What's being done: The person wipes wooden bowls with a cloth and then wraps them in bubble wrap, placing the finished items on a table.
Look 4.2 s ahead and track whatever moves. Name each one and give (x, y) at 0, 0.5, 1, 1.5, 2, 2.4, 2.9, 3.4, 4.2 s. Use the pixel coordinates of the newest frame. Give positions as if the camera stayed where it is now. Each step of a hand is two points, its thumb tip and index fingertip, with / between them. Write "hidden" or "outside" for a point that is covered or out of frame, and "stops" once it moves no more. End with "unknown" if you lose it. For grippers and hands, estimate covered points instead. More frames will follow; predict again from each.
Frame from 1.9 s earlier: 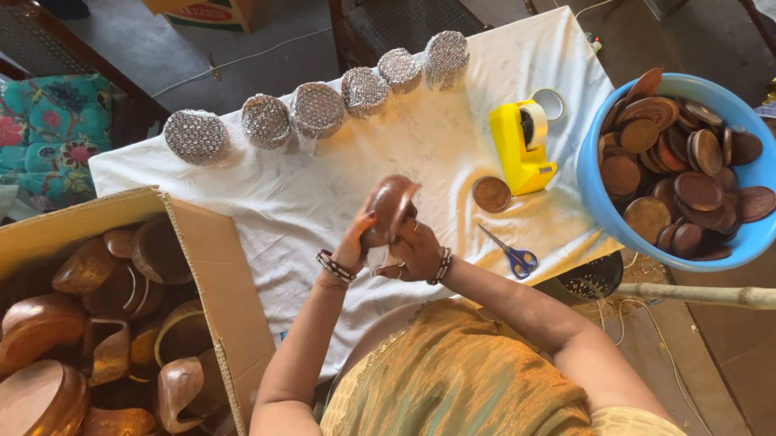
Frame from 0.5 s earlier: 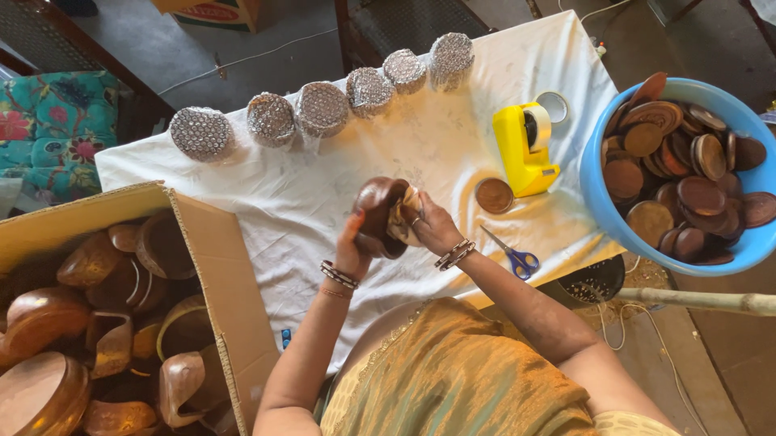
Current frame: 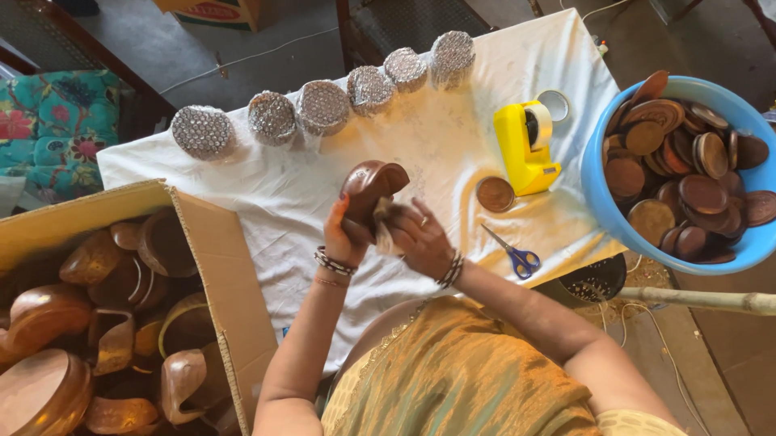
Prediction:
wooden bowl-shaped coaster holder: (371, 197) (393, 233) (391, 237) (377, 210) (395, 230) (371, 207) (384, 220) (387, 223) (388, 215)
white wiping cloth: (387, 225) (400, 204) (396, 203) (412, 208) (399, 197) (425, 190) (396, 224) (388, 236) (442, 239)
left hand: (341, 196)/(373, 183) (375, 217)/(394, 201) (361, 214)/(392, 207) (359, 217)/(369, 182) (382, 228)/(388, 193) (353, 208)/(371, 200) (380, 227)/(375, 185) (370, 222)/(388, 198) (365, 206)/(382, 198)
right hand: (389, 238)/(384, 221) (408, 210)/(401, 187) (401, 206)/(389, 193) (404, 197)/(402, 183) (404, 209)/(397, 180) (419, 188)/(430, 175) (393, 226)/(398, 205) (397, 233)/(388, 223) (450, 236)/(448, 229)

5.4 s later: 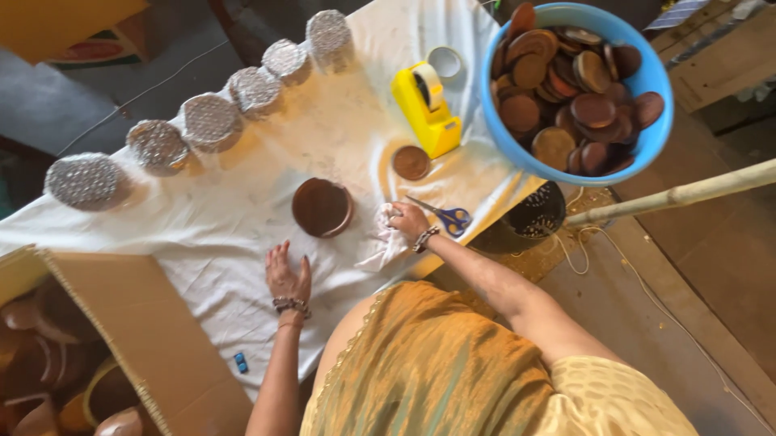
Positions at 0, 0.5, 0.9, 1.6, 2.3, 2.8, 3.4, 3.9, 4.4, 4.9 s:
round wooden coaster: (553, 148) (553, 148) (545, 142) (318, 217) (318, 217) (318, 217) (318, 217) (318, 217) hidden hidden
round wooden coaster: hidden hidden hidden hidden hidden (582, 69) (570, 78) (389, 152) (319, 218) (319, 218)
left hand: (303, 257)/(286, 241) (313, 261)/(299, 245) (306, 267)/(292, 252) (305, 274)/(291, 261) stops
right hand: (389, 219)/(388, 210) (498, 134)/(497, 128) (543, 136)/(547, 117) (352, 215)/(344, 211) (565, 80)/(583, 58) (513, 116)/(529, 100) (563, 86)/(591, 54) (400, 143)/(396, 130) (418, 138)/(415, 135) (553, 81)/(579, 59)

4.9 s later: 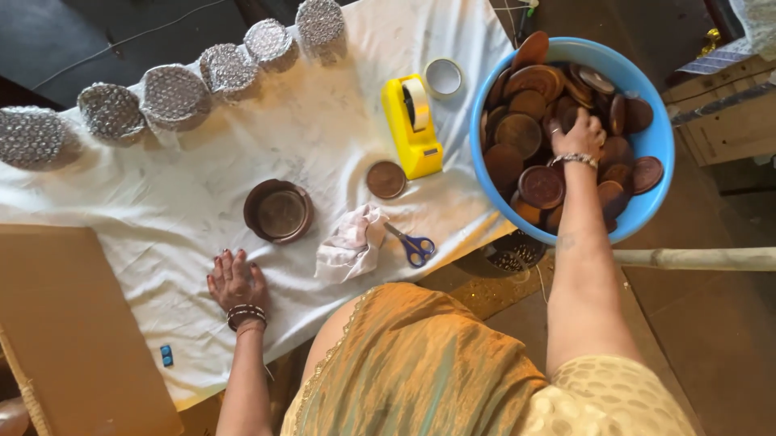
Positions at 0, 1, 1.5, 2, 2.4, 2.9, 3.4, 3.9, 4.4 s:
carved round wooden coaster: hidden (533, 101) (532, 98) (292, 207) (274, 216) (292, 213) hidden hidden hidden
dark round wooden coaster: hidden hidden (561, 110) (331, 190) (327, 186) (343, 192) (293, 206) stops
left hand: (252, 266)/(242, 251) (252, 268)/(242, 251) (256, 270)/(244, 253) (261, 269)/(248, 254) (259, 270)/(248, 255) (289, 236)/(271, 215) (260, 254)/(246, 241) (276, 240)/(244, 224) (288, 221)/(266, 201)
right hand: (552, 124)/(582, 108) (530, 95)/(547, 80) (567, 102)/(580, 92) (325, 182)/(330, 177) (318, 176)/(322, 172) (336, 184)/(340, 179) (316, 190)/(315, 178) (484, 122)/(483, 119) (594, 124)/(616, 114)

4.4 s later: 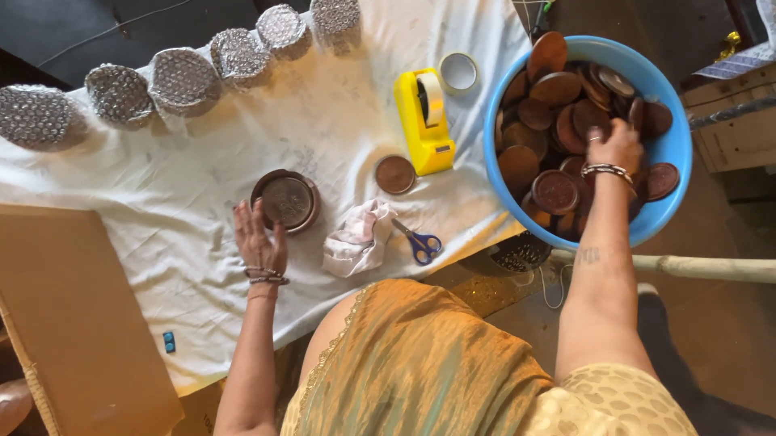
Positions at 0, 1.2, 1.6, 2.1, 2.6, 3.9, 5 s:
white wiping cloth: (358, 239) (358, 239) (352, 254) (369, 236) (366, 239) (379, 186) (459, 131)
round wooden coaster: (590, 120) (335, 180) (279, 208) (294, 202) (289, 204) (282, 203) (282, 203)
left hand: (278, 220)/(257, 199) (272, 246)/(258, 229) (269, 246)/(256, 231) (305, 217)/(276, 189) (295, 220)/(260, 198) (279, 259)/(255, 241) (275, 258)/(253, 240)
right hand: (594, 129)/(616, 120) (343, 170)/(347, 173) (326, 221)/(330, 210) (350, 261)/(339, 230) (349, 272)/(336, 235) (393, 198)/(386, 163) (469, 142)/(487, 109)

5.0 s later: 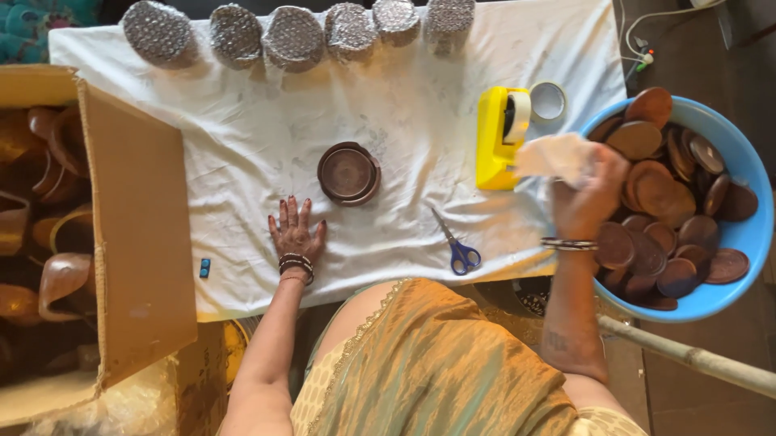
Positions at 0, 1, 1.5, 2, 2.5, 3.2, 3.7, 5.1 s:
white wiping cloth: (554, 159) (434, 198) (449, 194) stops
clear bubble wrap piece: hidden hidden outside outside outside outside outside (310, 234)
left hand: (322, 223)/(307, 199) (324, 230)/(311, 205) (272, 306)/(266, 289) outside (70, 390)/(32, 405) (29, 415)/outside outside (336, 251)/(328, 250)
right hand: (557, 173)/(590, 147) (446, 205)/(434, 181) (421, 183)/(429, 156) (366, 172)/(367, 149) (363, 191)/(362, 168) (367, 194)/(367, 173) (341, 193)/(340, 172) (343, 262)/(345, 236)

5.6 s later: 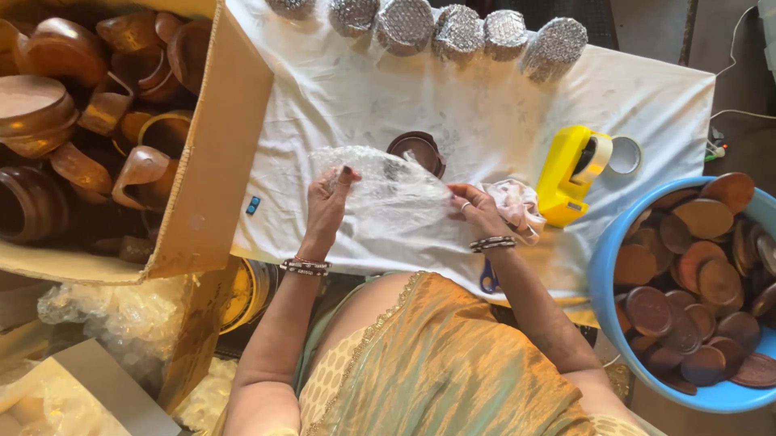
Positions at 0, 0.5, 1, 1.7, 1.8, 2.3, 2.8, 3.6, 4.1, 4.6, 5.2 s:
clear bubble wrap piece: (388, 188) (400, 190) (272, 141) (384, 178) (381, 191) (355, 163) (324, 158) (341, 200) (350, 188) (347, 176) (360, 175)
left hand: (349, 170)/(358, 178) (393, 190)/(409, 198) (312, 138)/(332, 147) (340, 157)/(341, 146) (341, 150)/(327, 118) (317, 114)/(328, 100) (380, 180)/(385, 169) (362, 189)/(367, 173) (373, 173)/(373, 159) (373, 134)/(365, 141) (390, 137)/(396, 126)
right hand: (452, 200)/(446, 188) (421, 208)/(422, 191) (458, 178)/(452, 169) (419, 190)/(413, 185) (413, 203)/(404, 188) (411, 203)/(412, 195) (387, 188)/(390, 176) (393, 194)/(409, 151) (388, 178)/(393, 178) (385, 181)/(401, 190) (407, 147)/(408, 140)

